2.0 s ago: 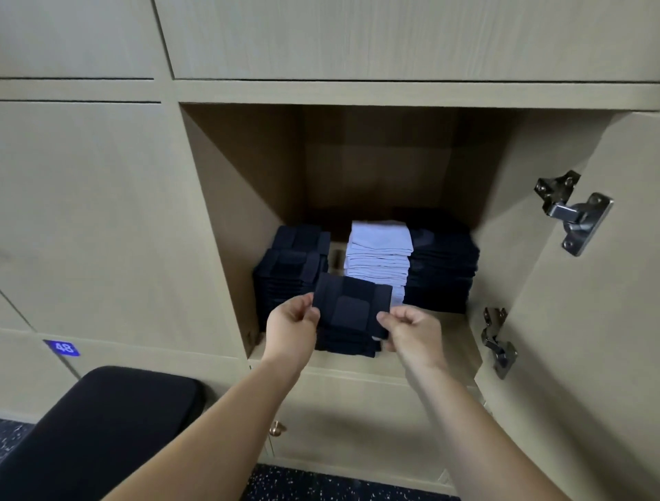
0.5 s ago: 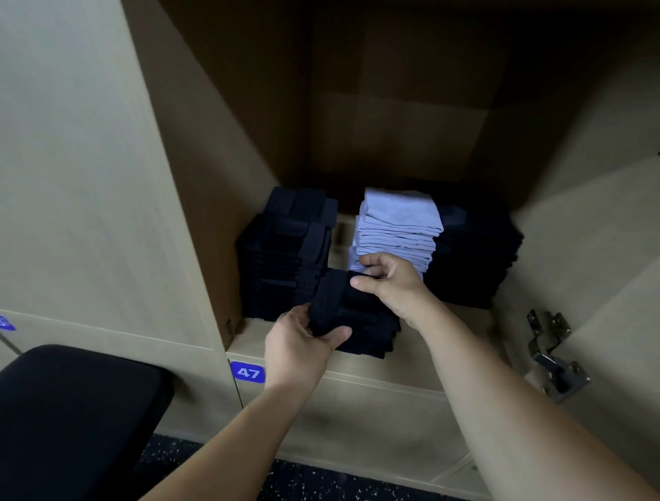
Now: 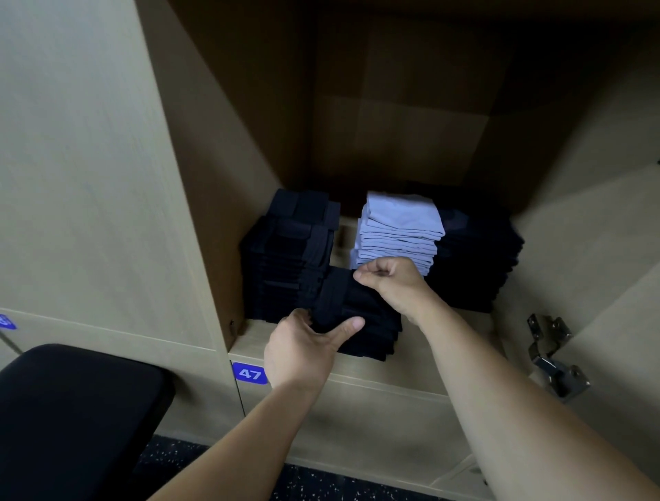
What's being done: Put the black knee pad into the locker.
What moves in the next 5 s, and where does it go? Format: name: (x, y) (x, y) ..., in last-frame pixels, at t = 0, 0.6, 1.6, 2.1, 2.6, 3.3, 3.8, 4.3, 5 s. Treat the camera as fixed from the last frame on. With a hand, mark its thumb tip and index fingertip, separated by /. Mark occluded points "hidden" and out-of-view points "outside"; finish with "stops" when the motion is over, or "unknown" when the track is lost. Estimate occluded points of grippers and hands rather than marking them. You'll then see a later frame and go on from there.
folded black knee pad: (356, 297) (355, 313) stops
folded black knee pad: hidden hidden hidden hidden outside outside outside outside (399, 295)
folded black knee pad: hidden hidden hidden hidden hidden outside outside outside (260, 392)
left hand: (366, 316)/(323, 333) (125, 485)/(117, 469) unknown
right hand: (353, 274)/(354, 272) (386, 375)/(394, 334) unknown

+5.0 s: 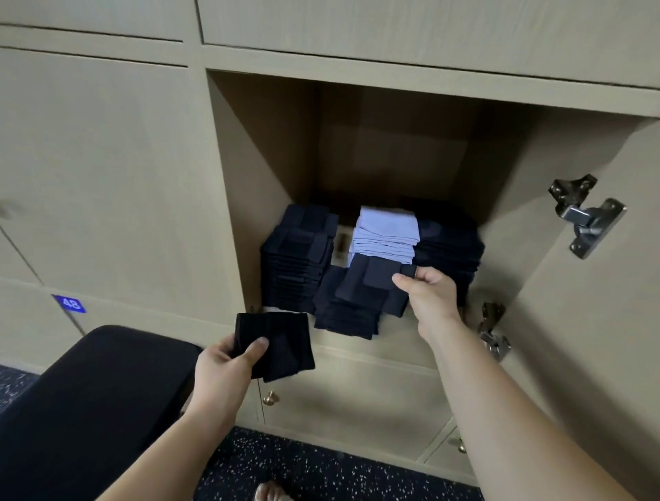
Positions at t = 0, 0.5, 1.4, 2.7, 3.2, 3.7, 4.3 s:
folded black knee pad: (376, 284) (353, 277) (355, 278) hidden hidden hidden hidden
folded black knee pad: (275, 344) (281, 340) (321, 319) (352, 279) stops
stack of folded black knee pads: (345, 315) (345, 315) (345, 315) (345, 315) (345, 315) (345, 315) (345, 301)
left hand: (265, 340)/(267, 335) (267, 339)/(272, 336) (299, 316)/(302, 312) (333, 315)/(322, 283) (330, 314)/(301, 283) (348, 300)/(329, 300) (384, 298)/(346, 297)
right hand: (393, 280)/(399, 281) (367, 274)/(371, 273) (365, 304)/(366, 299) (373, 279)/(379, 286) (385, 266)/(387, 268) (367, 245)/(361, 252) (352, 264)/(352, 270)

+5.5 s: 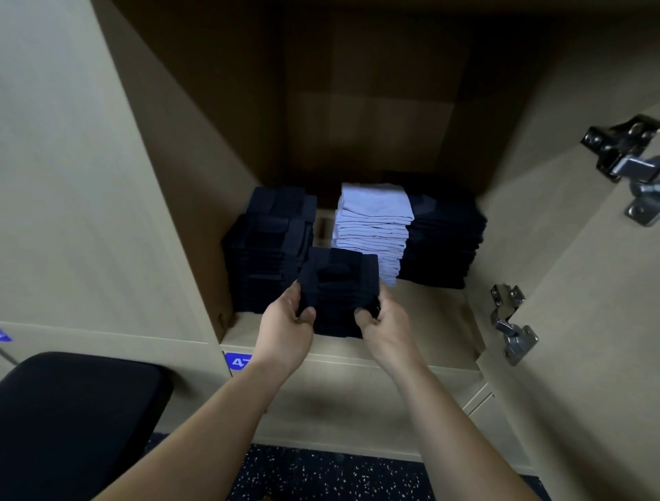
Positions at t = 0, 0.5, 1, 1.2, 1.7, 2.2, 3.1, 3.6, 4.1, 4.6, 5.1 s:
folded black knee pad: (340, 273) (334, 269) (338, 259) (336, 255) (337, 254) (342, 257) stops
stack of folded black knee pads: (338, 308) (327, 306) (326, 292) (326, 288) (325, 287) (328, 302) stops
left hand: (308, 311)/(294, 280) (344, 364)/(315, 324) (362, 352)/(337, 308) (361, 347)/(338, 305) (358, 339)/(335, 304) (215, 344)/(202, 297) unknown
right hand: (360, 313)/(359, 277) (349, 286)/(343, 254) (348, 277)/(337, 254) (346, 271)/(335, 250) (344, 274)/(336, 248) (295, 302)/(294, 264) unknown

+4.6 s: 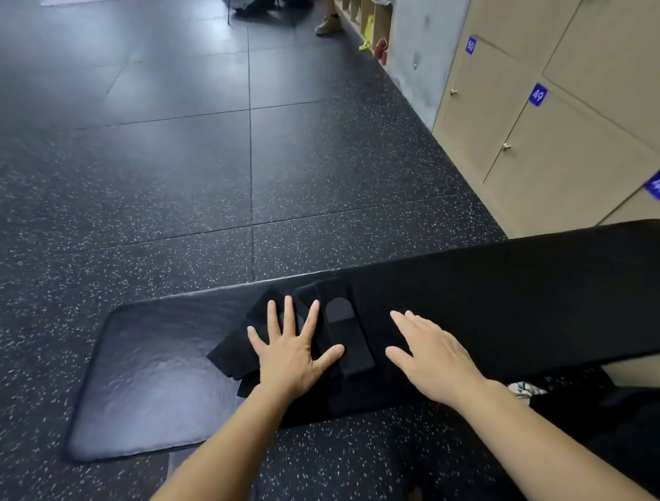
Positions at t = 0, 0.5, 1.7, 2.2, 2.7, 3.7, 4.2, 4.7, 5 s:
long black strap pad: (344, 327) (474, 307) (586, 284) (607, 287) (596, 290) outside hidden hidden outside
long black strap pad: (245, 346) (401, 315) (530, 283) (510, 270) (506, 283) outside outside outside outside
long black strap pad: hidden hidden (496, 262) (505, 242) (492, 260) hidden hidden hidden hidden
pile of black strap pads: (307, 349) (442, 312) (569, 295) (569, 295) (569, 295) (569, 295) hidden hidden hidden
left hand: (342, 344)/(315, 300) (474, 328)/(441, 283) (512, 296)/(490, 269) (506, 277)/(489, 276) (485, 294)/(483, 291) outside outside outside outside
right hand: (388, 341)/(393, 302) (498, 321)/(499, 296) (570, 299)/(595, 283) (603, 296)/(595, 292) (578, 300)/(565, 302) outside outside unknown

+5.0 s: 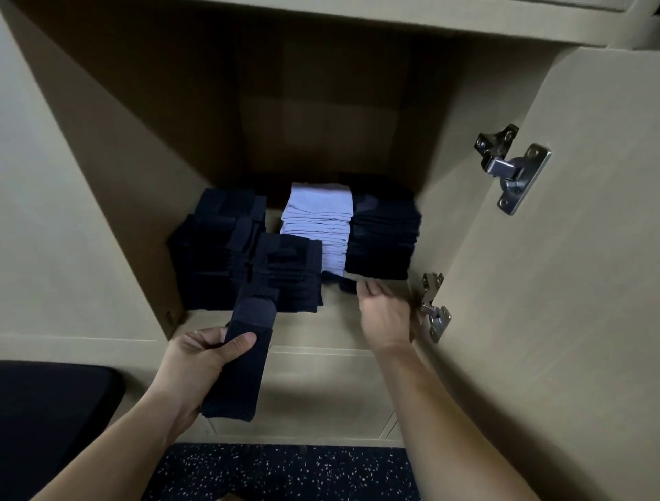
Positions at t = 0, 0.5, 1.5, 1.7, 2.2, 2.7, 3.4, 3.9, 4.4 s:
long black strap pad: (351, 284) (359, 303) (361, 338) (361, 338) (361, 338) hidden hidden hidden hidden
long black strap pad: (242, 353) (255, 355) (264, 364) (297, 340) (375, 268) (353, 299) (360, 300) (359, 298) (351, 298)
long black strap pad: hidden hidden hidden (246, 361) (258, 334) (260, 341) (257, 345) (258, 344) (260, 340)
left hand: (256, 339)/(255, 353) (266, 340)/(268, 348) (264, 329)/(278, 349) (241, 333)/(238, 312) (253, 322)/(253, 303) (255, 332)/(254, 312) (255, 337)/(255, 320) (254, 336)/(255, 319) (257, 332)/(259, 315)
right hand: (373, 313)/(365, 314) (375, 313)/(355, 291) (285, 340)/(289, 349) (314, 330)/(315, 322) (398, 267)/(389, 261) (369, 306)/(361, 302) (376, 317)/(361, 313) (378, 323)/(361, 312) (351, 308)/(351, 273)

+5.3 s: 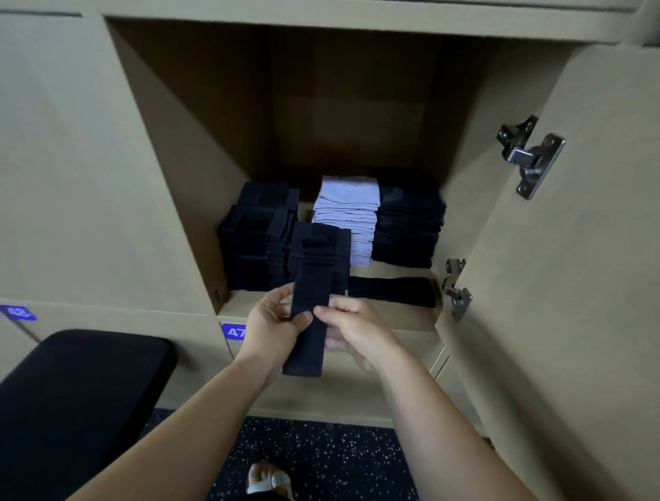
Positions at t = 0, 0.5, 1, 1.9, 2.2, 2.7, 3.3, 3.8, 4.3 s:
long black strap pad: (308, 319) (395, 236) (379, 287) (390, 285) (391, 289) (391, 289) hidden hidden hidden
left hand: (308, 317)/(301, 288) (296, 301)/(275, 274) (305, 310)/(291, 282) (310, 301)/(293, 272) (256, 317)/(229, 270) outside unknown
right hand: (312, 313)/(306, 311) (421, 246)/(409, 230) (396, 299)/(393, 303) (375, 302)/(379, 275) (345, 317)/(350, 273) outside outside outside outside

